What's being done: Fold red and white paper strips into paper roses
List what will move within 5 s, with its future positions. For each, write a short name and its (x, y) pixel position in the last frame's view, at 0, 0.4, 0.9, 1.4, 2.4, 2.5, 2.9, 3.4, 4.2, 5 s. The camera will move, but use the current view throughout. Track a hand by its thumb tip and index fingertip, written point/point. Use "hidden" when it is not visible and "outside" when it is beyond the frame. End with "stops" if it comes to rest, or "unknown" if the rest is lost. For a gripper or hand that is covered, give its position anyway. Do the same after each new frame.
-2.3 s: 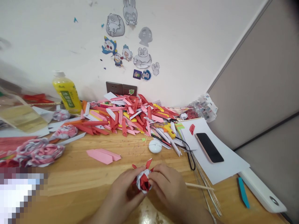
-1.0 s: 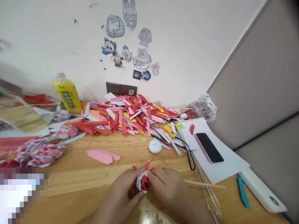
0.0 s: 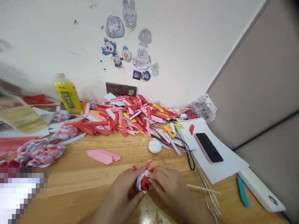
wooden stick: (189, 185) (189, 185) (189, 183) (189, 183) (188, 183) (188, 183) (190, 185) (188, 180) stops

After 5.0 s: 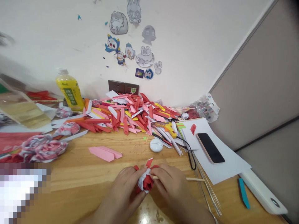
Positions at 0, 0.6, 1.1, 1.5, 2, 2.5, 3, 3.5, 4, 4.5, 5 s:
red and white paper rose: (146, 180) (146, 180) (145, 179) (146, 179) (144, 173) (145, 171) (146, 172) (148, 174) stops
wooden stick: (188, 179) (188, 179) (188, 177) (187, 177) (188, 178) (189, 174) (189, 176) (188, 175) (187, 171) (187, 172) (187, 168)
left hand: (142, 187)/(148, 170) (144, 186)/(148, 171) (143, 186)/(148, 170) (144, 186)/(149, 169) (144, 181)/(146, 160) (144, 179)/(147, 158) (146, 180)/(150, 160) (145, 182)/(150, 164) (147, 184)/(150, 166) stops
right hand: (155, 176)/(150, 180) (154, 177)/(152, 181) (152, 179)/(148, 175) (154, 178)/(149, 174) (157, 175)/(148, 174) (151, 173)/(148, 169) (149, 173)/(149, 173) (156, 171)/(150, 171) (152, 178)/(150, 180) (151, 178)/(150, 181) (155, 177)/(151, 177)

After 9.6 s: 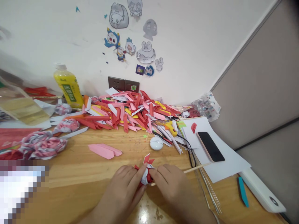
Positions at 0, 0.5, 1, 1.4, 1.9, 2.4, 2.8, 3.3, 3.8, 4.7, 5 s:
red and white paper rose: (147, 173) (146, 172) (146, 172) (146, 175) (147, 176) (146, 185) (150, 169) (148, 170) (148, 172) stops
wooden stick: (186, 172) (188, 169) (186, 168) (184, 166) (187, 170) (186, 167) (192, 167) (191, 177) (191, 176) (190, 173) (190, 173)
left hand: (144, 181)/(151, 165) (144, 180)/(148, 165) (145, 180)/(150, 164) (144, 180)/(151, 165) (143, 182)/(152, 169) (143, 194)/(154, 170) (146, 183)/(148, 157) (148, 177)/(146, 163) (149, 177)/(147, 162) (150, 178)/(145, 165) (149, 178)/(145, 165)
right hand: (153, 177)/(149, 175) (155, 177)/(149, 171) (155, 176)/(148, 172) (152, 183)/(149, 179) (155, 179)/(152, 184) (153, 187)/(152, 185) (160, 166)/(155, 168) (160, 168)/(152, 171) (156, 168)/(153, 173) (159, 169)/(153, 174) (159, 171)/(154, 176)

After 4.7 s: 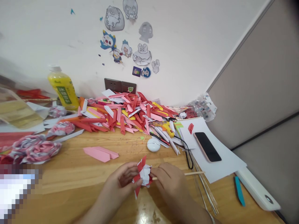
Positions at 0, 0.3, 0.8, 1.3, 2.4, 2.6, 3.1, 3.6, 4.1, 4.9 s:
left hand: (146, 181)/(142, 168) (146, 181)/(142, 167) (145, 180)/(141, 167) (145, 180)/(141, 167) (146, 180)/(140, 169) (144, 176)/(139, 166) (143, 172)/(143, 160) (144, 174)/(144, 161) stops
right hand: (156, 172)/(150, 177) (156, 173)/(150, 178) (155, 172)/(152, 176) (152, 173)/(150, 177) (154, 172)/(150, 175) (157, 171)/(150, 170) (155, 176)/(149, 177) (152, 178)/(149, 178) (155, 175)/(149, 178) (151, 177)/(150, 182)

